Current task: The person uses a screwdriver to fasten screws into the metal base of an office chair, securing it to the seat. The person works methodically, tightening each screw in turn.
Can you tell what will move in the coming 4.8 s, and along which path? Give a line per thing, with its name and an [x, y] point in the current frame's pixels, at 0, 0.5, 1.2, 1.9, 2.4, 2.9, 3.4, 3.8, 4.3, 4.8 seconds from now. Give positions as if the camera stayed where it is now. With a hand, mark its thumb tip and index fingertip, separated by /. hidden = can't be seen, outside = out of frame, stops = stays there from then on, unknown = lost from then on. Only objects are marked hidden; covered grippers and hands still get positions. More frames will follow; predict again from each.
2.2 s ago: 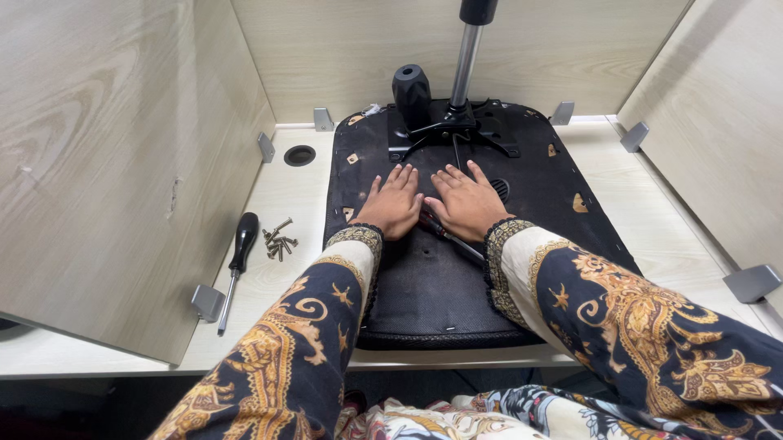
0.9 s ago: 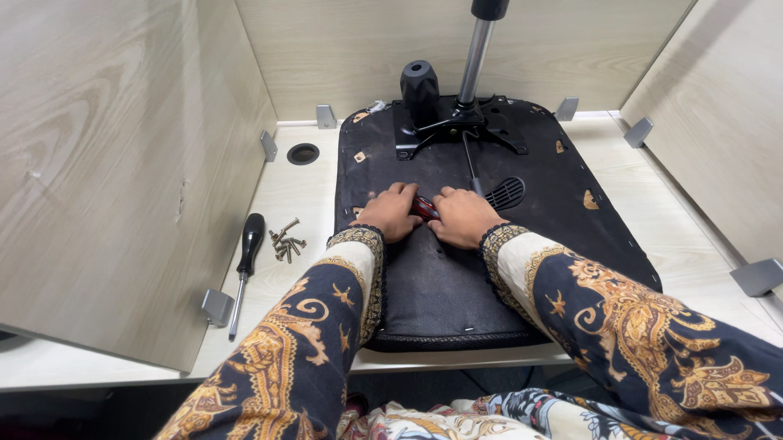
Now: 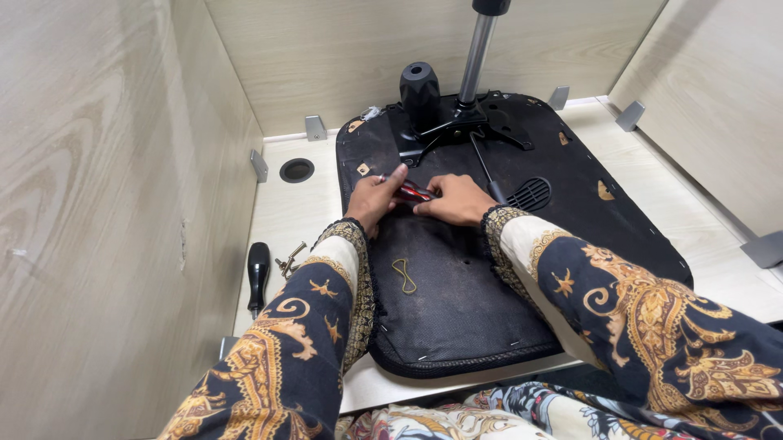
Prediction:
red and black screwdriver: [422, 194] [456, 160] [539, 148] [499, 161] [497, 158] [494, 179] [498, 204] [528, 218] [550, 193] [533, 166]
black metal chair base with gas cylinder and lever: [466, 119] [466, 119] [458, 120] [458, 116] [457, 119] [461, 134] [469, 150] [472, 155] [468, 163] [467, 165]
left hand: [403, 169]/[401, 192] [416, 141]/[396, 142] [486, 159]/[443, 136] [462, 174]/[442, 141] [452, 183]/[437, 145] [429, 192]/[428, 157] [416, 197]/[425, 168] [407, 188]/[419, 166] [509, 231]/[469, 203] [510, 235]/[474, 210]
right hand: [416, 210]/[431, 202] [462, 173]/[468, 161] [531, 160]/[534, 146] [500, 174]/[489, 137] [506, 167]/[499, 154] [507, 188]/[497, 172] [503, 216]/[495, 199] [535, 229]/[525, 208] [546, 205]/[554, 194] [527, 183]/[535, 162]

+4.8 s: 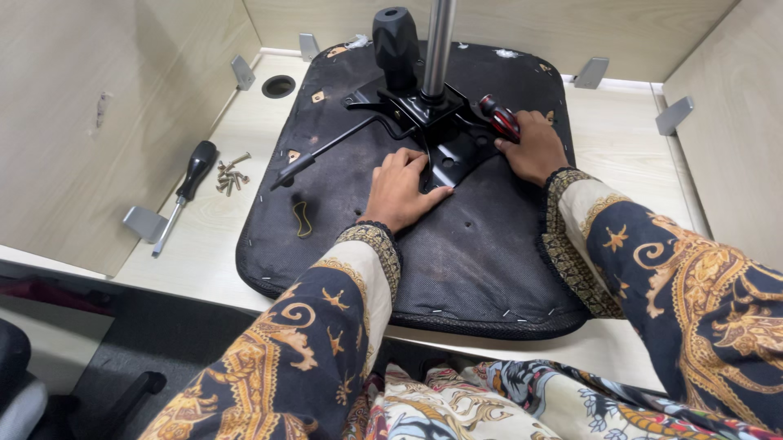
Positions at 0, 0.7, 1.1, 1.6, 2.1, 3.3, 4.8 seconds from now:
red and black screwdriver: [507, 123] [502, 124] [490, 140] [489, 169] [493, 181] [491, 186] [508, 186]
black metal chair base with gas cylinder and lever: [432, 108] [431, 110] [427, 109] [432, 123] [437, 132] [433, 140] [437, 145]
left hand: [451, 191]/[425, 158] [429, 183]/[426, 164] [399, 175]/[402, 159] [383, 180]/[382, 172] [355, 187]/[381, 175] [360, 194]/[379, 184] [375, 193]/[383, 189]
right hand: [496, 142]/[512, 120] [496, 139]/[507, 125] [481, 155]/[494, 142] [484, 185]/[491, 168] [488, 200]/[497, 181] [488, 210]/[487, 199] [500, 211]/[497, 198]

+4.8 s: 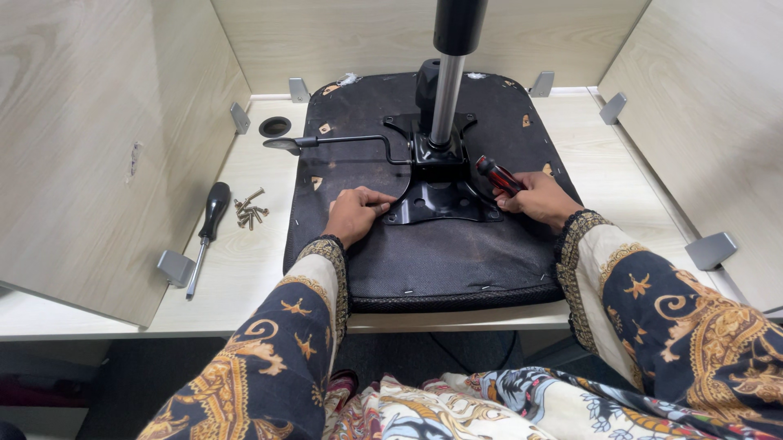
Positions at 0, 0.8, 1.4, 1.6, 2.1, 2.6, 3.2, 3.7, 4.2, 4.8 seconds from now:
red and black screwdriver: [507, 182] [505, 183] [505, 181] [506, 180] [508, 180] [506, 179] [505, 182] [507, 181] [506, 182] [448, 177]
left hand: [388, 205]/[394, 200] [387, 205]/[393, 202] [385, 204]/[390, 201] [386, 204]/[391, 201] [387, 207]/[391, 203] [386, 208]/[391, 203] [387, 209]/[392, 203] [388, 209]/[393, 205] [388, 206]/[393, 203] [364, 193]/[376, 185]
right hand: [504, 205]/[498, 195] [504, 206]/[497, 197] [497, 203]/[498, 196] [498, 203]/[499, 195] [497, 201]/[498, 195] [499, 203]/[498, 194] [497, 204]/[498, 197] [501, 203]/[501, 195] [501, 201]/[499, 186] [441, 185]/[446, 173]

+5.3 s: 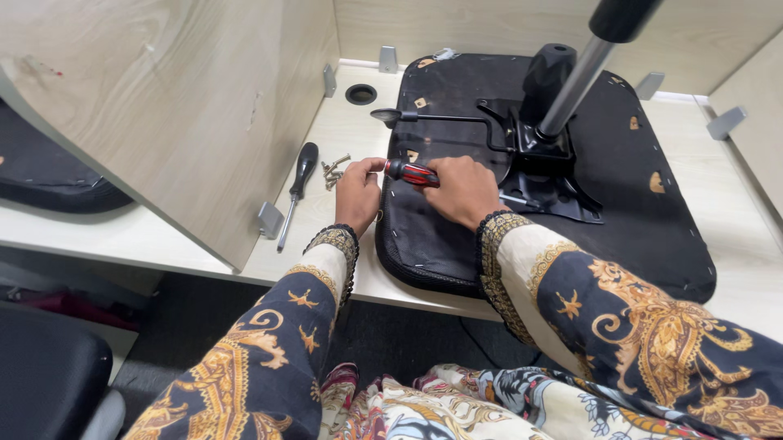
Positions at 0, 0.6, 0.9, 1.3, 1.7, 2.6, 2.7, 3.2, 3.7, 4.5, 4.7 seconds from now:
red and black screwdriver: [431, 177] [400, 185] [398, 179] [384, 179] [372, 184] [395, 158] [406, 159] [479, 168] [522, 189] [518, 194] [525, 180]
brass-colored screw: hidden hidden hidden hidden hidden [371, 174] [384, 176] [458, 183] [504, 209] stops
yellow rubber band: [394, 230] [346, 243] stops
left hand: [371, 175]/[383, 166] [328, 215]/[339, 188] [323, 212]/[335, 186] [339, 207]/[339, 184] [348, 208]/[337, 198] [380, 176]/[374, 168] [392, 175]/[386, 170] [466, 191]/[458, 172] [490, 216]/[486, 199] [491, 212]/[486, 198] [499, 213]/[494, 193]
right hand: [419, 186]/[425, 177] [392, 196]/[399, 187] [389, 189]/[402, 183] [375, 194]/[385, 183] [368, 195]/[373, 183] [378, 170]/[391, 167] [390, 173]/[400, 169] [463, 185]/[464, 180] [514, 210]/[515, 200] [506, 220]/[512, 206] [516, 202]/[517, 197]

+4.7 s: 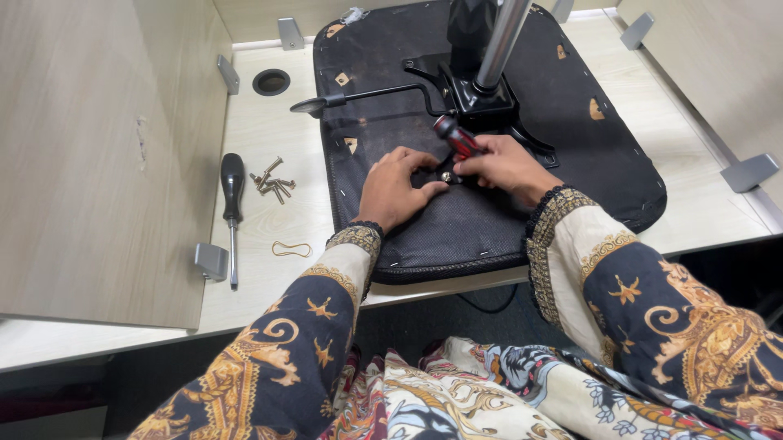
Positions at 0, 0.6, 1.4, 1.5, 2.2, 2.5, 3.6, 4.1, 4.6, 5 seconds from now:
red and black screwdriver: [464, 144] [486, 90] [491, 84] [489, 85] [480, 107] [481, 85] [476, 117] [474, 123] [478, 110] [489, 108]
right hand: [459, 170]/[459, 163] [470, 97]/[479, 87] [472, 97]/[484, 78] [470, 98]/[484, 81] [442, 133]/[473, 105] [462, 95]/[492, 31] [455, 91]/[482, 65] [452, 104]/[468, 80] [469, 102]/[476, 69] [473, 98]/[475, 50]

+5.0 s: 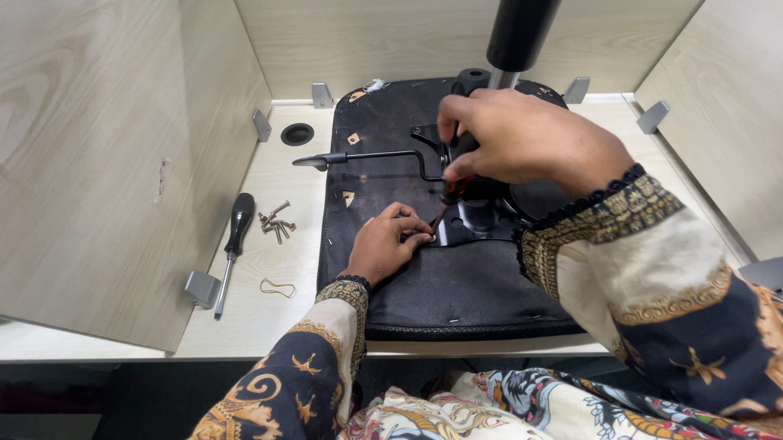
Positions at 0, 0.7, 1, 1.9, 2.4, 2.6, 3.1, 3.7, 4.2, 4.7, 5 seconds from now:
red and black screwdriver: [454, 183] [438, 198] [447, 185] [443, 188] [440, 181] [442, 179] [435, 176] [448, 160] [443, 182] [446, 178] [451, 166]
right hand: [437, 174]/[444, 131] [442, 180]/[442, 166] [423, 173]/[481, 159] [444, 164]/[457, 149] [449, 182]/[434, 160] [453, 164]/[456, 149] [438, 181]/[423, 158] [427, 181]/[450, 134] [417, 160]/[468, 155] [444, 159]/[466, 149] [434, 177]/[436, 135]

